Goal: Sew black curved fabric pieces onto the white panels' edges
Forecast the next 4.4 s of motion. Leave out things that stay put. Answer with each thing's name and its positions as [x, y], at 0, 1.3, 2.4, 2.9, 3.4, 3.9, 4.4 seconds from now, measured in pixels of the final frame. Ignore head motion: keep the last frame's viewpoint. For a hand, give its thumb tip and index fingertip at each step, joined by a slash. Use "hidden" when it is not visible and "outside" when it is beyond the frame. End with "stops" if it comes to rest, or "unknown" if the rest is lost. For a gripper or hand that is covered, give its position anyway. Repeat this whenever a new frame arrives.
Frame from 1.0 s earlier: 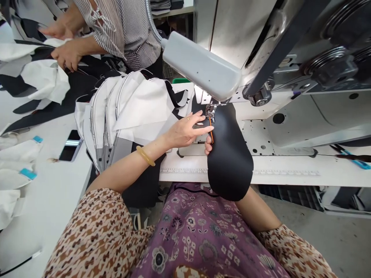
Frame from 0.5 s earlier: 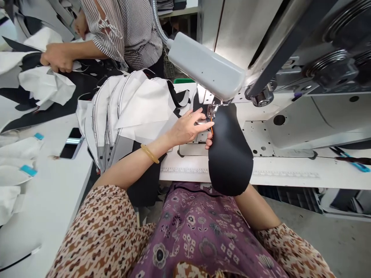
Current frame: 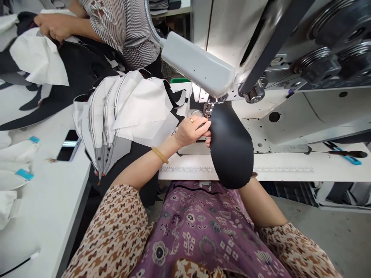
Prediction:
black curved fabric piece: [231, 145] [232, 129] [226, 127] [228, 118] stops
white panel with black and gray sections: [145, 110] [145, 110] [149, 122] [149, 125] [173, 161] [208, 196] [204, 197]
left hand: [207, 128]/[209, 126] [187, 139]/[190, 137] [133, 124]/[131, 123] [121, 133]/[123, 130] unknown

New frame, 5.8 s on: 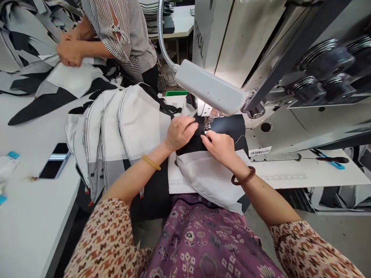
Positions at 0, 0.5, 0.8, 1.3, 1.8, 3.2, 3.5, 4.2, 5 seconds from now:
black curved fabric piece: [230, 127] [230, 127] [230, 127] [230, 127] [230, 127] [230, 127] [221, 130] [222, 131] [221, 123]
white panel with black and gray sections: [212, 178] [214, 176] [225, 172] [232, 165] [229, 170] [260, 167] [255, 154] [251, 150] [250, 148]
left hand: [196, 133]/[191, 126] [190, 141]/[202, 138] [197, 145]/[205, 137] [202, 142]/[209, 136] [199, 142]/[208, 135] [198, 141]/[208, 133] [204, 144]/[205, 141] [205, 143]/[207, 142] [210, 135]/[204, 136]
right hand: [203, 136]/[208, 142] [216, 134]/[222, 142] [218, 122]/[220, 131] [216, 118]/[216, 121] [215, 116]/[215, 117] [223, 163]/[210, 162] [225, 158]/[215, 159] [227, 158]/[219, 161] [228, 140]/[220, 139]

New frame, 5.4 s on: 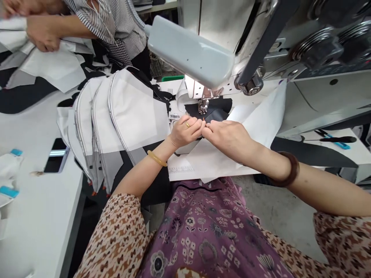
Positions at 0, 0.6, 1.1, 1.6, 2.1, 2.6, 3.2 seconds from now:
black curved fabric piece: [218, 110] [223, 117] [217, 112] [218, 113] [217, 116] [215, 108] [216, 112]
white panel with black and gray sections: [258, 127] [260, 134] [257, 158] [264, 145] [259, 145] [260, 133] [264, 140]
left hand: [203, 126]/[206, 126] [203, 126]/[200, 129] [206, 125]/[207, 123] [205, 124]/[206, 125] [201, 129]/[207, 127] [206, 124]/[206, 118] [201, 130]/[208, 127]
right hand: [214, 131]/[210, 134] [214, 144]/[219, 139] [224, 149]/[227, 143] [221, 141]/[215, 141] [223, 143]/[217, 145] [226, 127]/[224, 128] [220, 136]/[217, 140]

